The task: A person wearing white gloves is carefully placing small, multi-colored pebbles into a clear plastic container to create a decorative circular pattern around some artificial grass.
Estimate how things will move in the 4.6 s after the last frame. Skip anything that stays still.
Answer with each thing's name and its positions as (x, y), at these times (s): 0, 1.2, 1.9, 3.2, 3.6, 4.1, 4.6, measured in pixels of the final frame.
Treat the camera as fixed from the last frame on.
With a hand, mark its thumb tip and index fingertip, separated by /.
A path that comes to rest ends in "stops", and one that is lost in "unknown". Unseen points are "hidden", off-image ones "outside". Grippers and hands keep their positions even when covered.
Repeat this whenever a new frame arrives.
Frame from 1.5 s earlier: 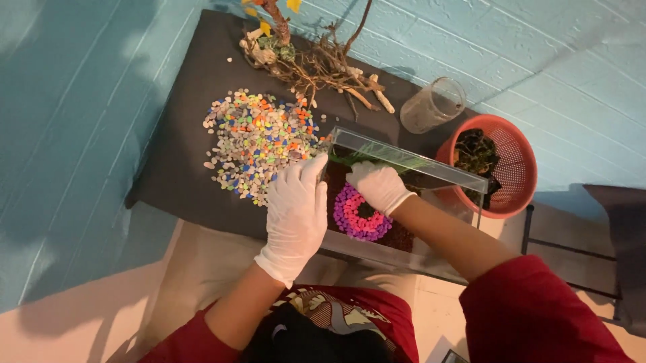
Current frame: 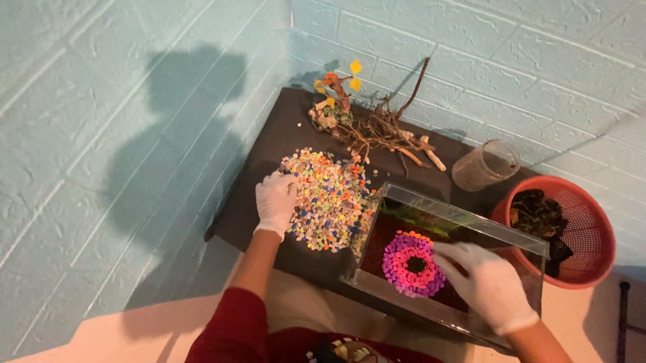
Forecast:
small orange pebble: hidden hidden (432, 263) hidden hidden hidden (432, 248)
left hand: (290, 182)/(295, 189) (304, 185)/(295, 178) (435, 279)/(437, 266) (392, 247)/(403, 229) stops
right hand: (435, 263)/(433, 248) (459, 278)/(461, 275) (470, 289)/(469, 279) (438, 244)/(440, 245) (436, 245)/(438, 247) (439, 244)/(439, 246) (443, 243)/(442, 245)

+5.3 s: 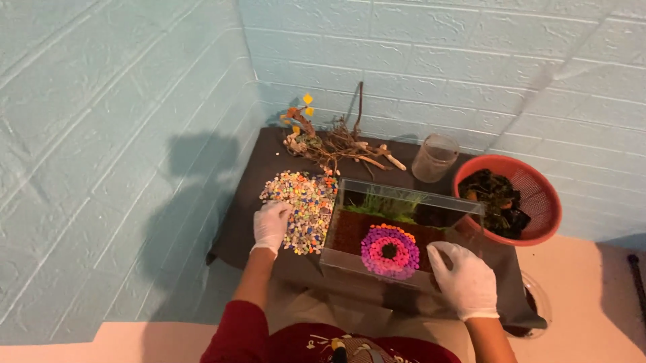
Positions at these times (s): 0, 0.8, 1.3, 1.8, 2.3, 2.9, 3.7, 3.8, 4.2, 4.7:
small orange pebble: hidden hidden (362, 213) (371, 226) hidden hidden hidden hidden hidden hidden
left hand: (288, 210)/(291, 214) (315, 201)/(313, 200) (358, 216)/(359, 205) (329, 210)/(336, 195) (320, 214)/(332, 194) stops
right hand: (431, 252)/(432, 248) (429, 250)/(428, 248) (367, 218)/(363, 207) (378, 230)/(373, 228) (367, 229)/(373, 227) (371, 228)/(374, 231) (369, 228)/(372, 231) (369, 230)/(371, 230) (366, 230)/(373, 233) (365, 225)/(370, 227)

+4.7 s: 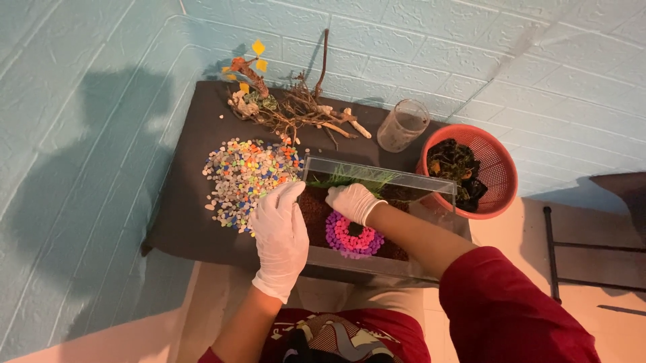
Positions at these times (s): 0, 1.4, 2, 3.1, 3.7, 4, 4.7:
left hand: (290, 199)/(304, 180) (228, 190)/(239, 183) (237, 184)/(229, 185) (317, 205)/(326, 201) (305, 207)/(302, 179) stops
right hand: (330, 197)/(335, 199) (401, 237)/(396, 233) (402, 227)/(402, 223) (363, 203)/(357, 195) (329, 200)/(333, 199) stops

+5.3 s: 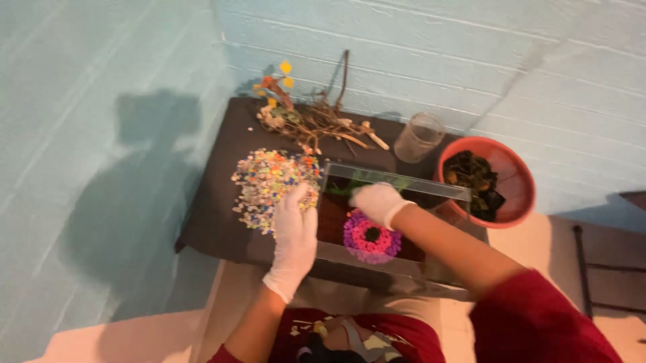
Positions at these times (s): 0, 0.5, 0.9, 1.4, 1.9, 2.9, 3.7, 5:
small orange pebble: hidden hidden hidden (297, 166) (364, 208) (347, 219) stops
left hand: (310, 209)/(305, 186) (270, 167)/(275, 163) (278, 172)/(276, 168) (289, 171)/(295, 165) (351, 209)/(352, 197) (321, 205)/(318, 182) (321, 205)/(317, 183) (260, 174)/(257, 158)
right hand: (360, 203)/(363, 208) (411, 229)/(405, 218) (406, 231)/(403, 218) (397, 225)/(390, 220) (361, 211)/(359, 200) (345, 217)/(348, 218) (350, 210)/(351, 215) (396, 241)/(390, 236)

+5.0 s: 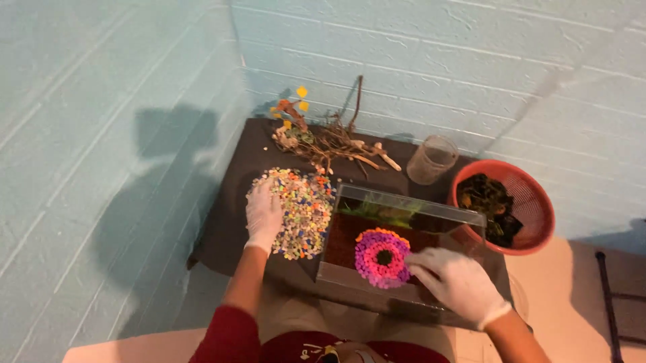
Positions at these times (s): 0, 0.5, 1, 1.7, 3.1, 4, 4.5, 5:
small orange pebble: hidden hidden hidden hidden (379, 252) hidden hidden (354, 241)
left hand: (275, 195)/(272, 179) (317, 179)/(302, 170) (323, 212)/(325, 197) (307, 201)/(308, 202) (382, 267)/(381, 262) (329, 227)/(327, 202) (330, 228)/(329, 206) (295, 202)/(301, 196)
right hand: (410, 269)/(404, 263) (418, 263)/(416, 257) (416, 263)/(415, 257) (414, 261)/(416, 257) (385, 270)/(383, 256) (348, 239)/(356, 237) (351, 240)/(353, 239) (395, 258)/(396, 252)

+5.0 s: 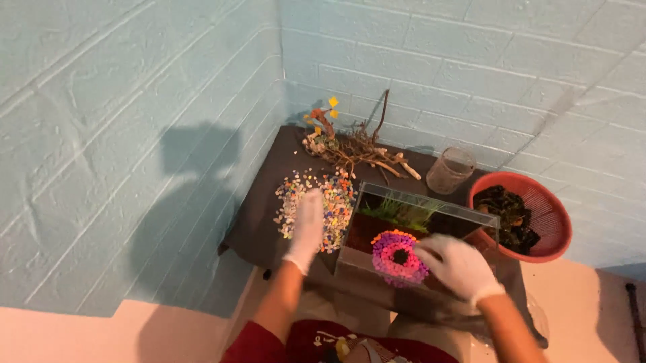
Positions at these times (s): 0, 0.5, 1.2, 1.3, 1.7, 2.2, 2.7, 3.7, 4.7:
small orange pebble: hidden hidden hidden hidden (353, 200) (418, 242) hidden hidden hidden
left hand: (322, 198)/(327, 194) (284, 181)/(288, 189) (292, 183)/(290, 185) (292, 185)/(288, 185) (353, 201)/(358, 199) (415, 239)/(416, 239) (393, 219)/(388, 221) (389, 218)/(383, 221) (389, 219)/(382, 225)
right hand: (412, 252)/(413, 248) (427, 255)/(427, 254) (425, 254)/(429, 256) (426, 255)/(429, 256) (431, 254)/(431, 251) (418, 245)/(417, 236) (436, 246)/(436, 248) (425, 247)/(429, 245) (433, 244)/(434, 249)

